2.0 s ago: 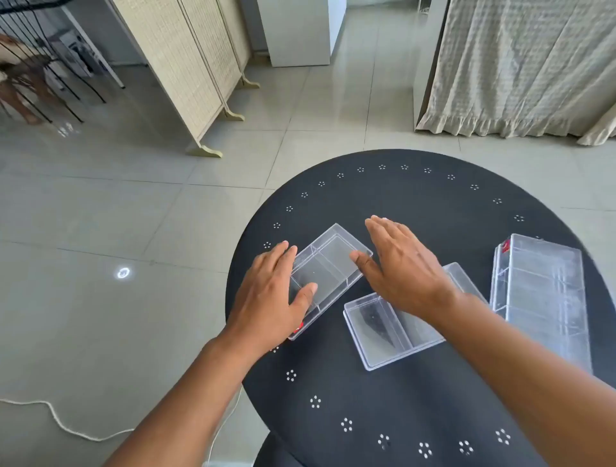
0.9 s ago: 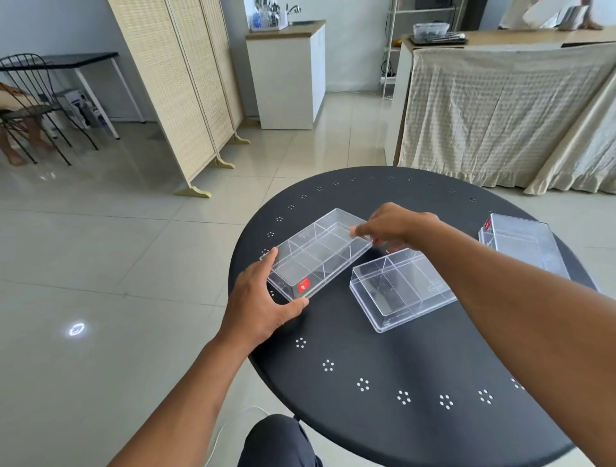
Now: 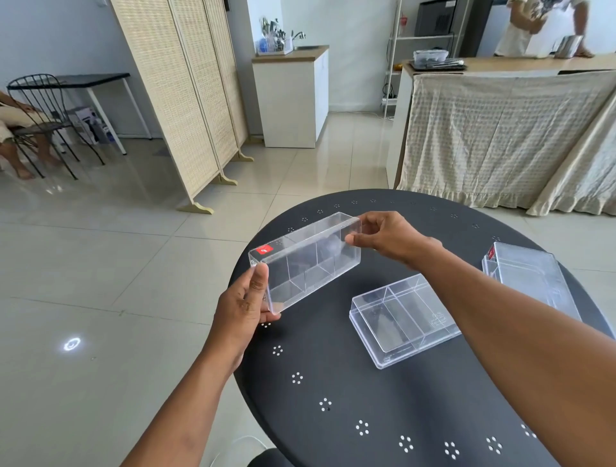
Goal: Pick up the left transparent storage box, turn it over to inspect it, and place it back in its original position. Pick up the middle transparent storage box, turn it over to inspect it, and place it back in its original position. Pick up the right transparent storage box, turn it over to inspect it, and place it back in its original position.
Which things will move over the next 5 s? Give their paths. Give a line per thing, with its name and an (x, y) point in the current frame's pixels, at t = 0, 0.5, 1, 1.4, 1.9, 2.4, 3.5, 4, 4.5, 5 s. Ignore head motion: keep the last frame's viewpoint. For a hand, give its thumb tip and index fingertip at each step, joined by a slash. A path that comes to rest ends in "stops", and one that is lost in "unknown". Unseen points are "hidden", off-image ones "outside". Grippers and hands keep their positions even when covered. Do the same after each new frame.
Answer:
clear plastic divided storage box: (408, 319) (408, 319) (408, 319) (408, 319) (399, 316) (397, 308) (391, 323) (379, 322) (384, 325) (384, 325)
clear plastic divided storage box: (531, 284) (531, 284) (531, 284) (531, 284) (531, 284) (531, 284) (531, 284) (531, 284) (531, 284) (528, 304)
left hand: (264, 263)/(276, 261) (256, 267)/(265, 299) (251, 277)/(251, 290) (355, 309)/(349, 309) (360, 363)/(343, 311) (348, 333)/(338, 306) (332, 324)/(326, 317) (327, 318)/(328, 337) (393, 306)/(396, 316) (534, 331)/(524, 357)
right hand: (344, 238)/(350, 231) (337, 236)/(350, 245) (366, 240)/(376, 238) (460, 278)/(471, 265) (451, 313)/(463, 326) (467, 357)/(460, 305) (459, 321)/(478, 351) (430, 297)/(472, 335) (571, 311)/(566, 303) (584, 331)/(599, 375)

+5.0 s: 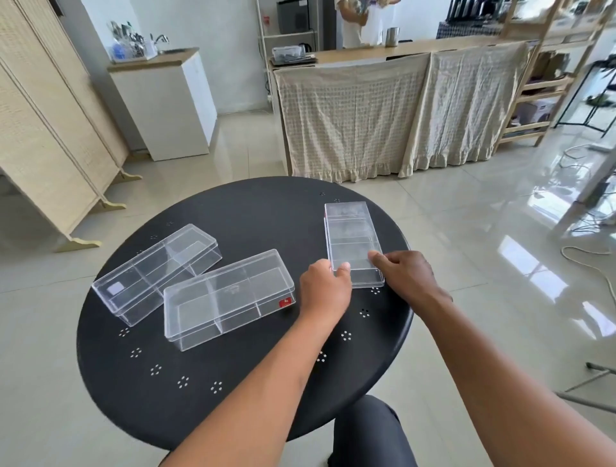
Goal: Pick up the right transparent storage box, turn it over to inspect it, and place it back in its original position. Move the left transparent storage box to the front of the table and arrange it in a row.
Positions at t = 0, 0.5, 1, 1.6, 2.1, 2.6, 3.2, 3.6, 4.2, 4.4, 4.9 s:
clear plastic divided storage box: (157, 273) (157, 273) (157, 273) (157, 273) (157, 273) (157, 273) (160, 271) (184, 239) (202, 209) stops
clear plastic divided storage box: (352, 245) (348, 242) (368, 245) (352, 250) (352, 257) (367, 246) stops
left hand: (341, 262)/(331, 283) (345, 263)/(337, 270) (323, 193)/(315, 223) (313, 226)/(302, 233) (297, 228)/(287, 243) (122, 281)/(118, 274) (118, 291)/(120, 295) (157, 256)/(154, 267) (188, 218)/(185, 235) (188, 217)/(184, 235) (182, 227)/(175, 233)
right hand: (372, 252)/(389, 280) (374, 246)/(388, 246) (399, 258)/(401, 231) (393, 257)/(404, 241) (377, 277)/(393, 252) (252, 279)/(258, 266) (212, 237)/(212, 243) (211, 220)/(217, 218) (214, 201)/(227, 209) (215, 201)/(227, 210) (230, 208)/(241, 214)

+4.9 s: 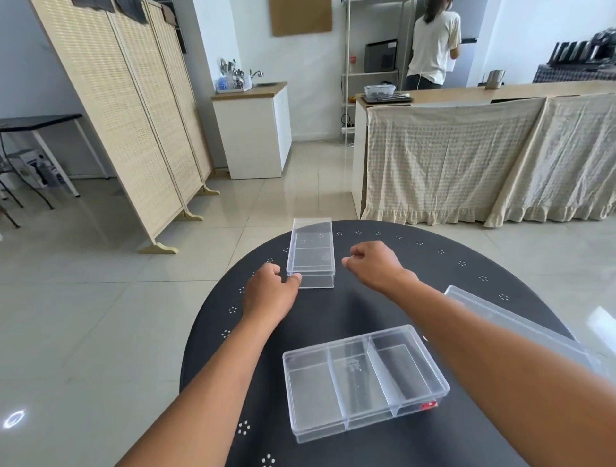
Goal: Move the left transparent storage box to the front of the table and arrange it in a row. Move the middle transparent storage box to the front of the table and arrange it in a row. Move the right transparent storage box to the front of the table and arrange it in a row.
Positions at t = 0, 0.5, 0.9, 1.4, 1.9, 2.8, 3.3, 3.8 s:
clear plastic divided storage box: (364, 381) (356, 371) (332, 360) (364, 308) (367, 264) (356, 254) stops
clear plastic divided storage box: (520, 332) (520, 332) (520, 332) (520, 332) (520, 332) (520, 332) (520, 332) (474, 345)
left hand: (299, 275)/(288, 279) (316, 370)/(298, 354) (281, 373)/(268, 388) (338, 327)/(336, 340) (356, 285)/(353, 296) (345, 271)/(350, 284) (450, 356)/(438, 376) (475, 362)/(469, 376)
right hand: (352, 260)/(361, 268) (431, 360)/(438, 359) (402, 340)/(403, 343) (397, 296)/(402, 300) (380, 270)/(392, 271) (374, 253)/(381, 256) (527, 315)/(529, 319) (526, 359)/(529, 369)

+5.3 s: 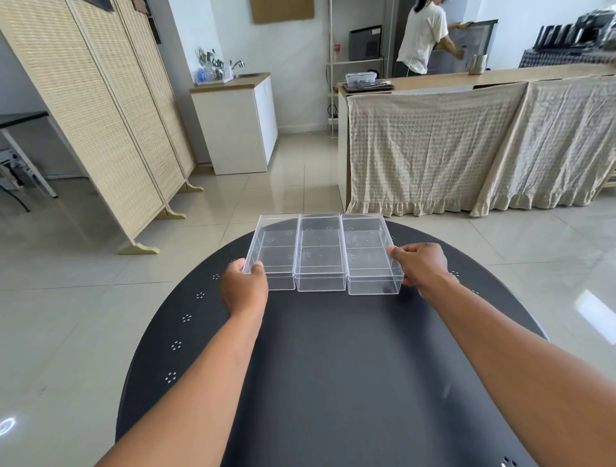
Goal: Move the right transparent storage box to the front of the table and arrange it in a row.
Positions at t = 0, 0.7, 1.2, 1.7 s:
left hand: (256, 265)/(252, 266) (277, 272)/(268, 255) (293, 274)/(297, 260) (293, 273)/(298, 261)
right hand: (390, 248)/(394, 262) (382, 248)/(390, 244) (347, 273)/(343, 260) (345, 268)/(342, 254)

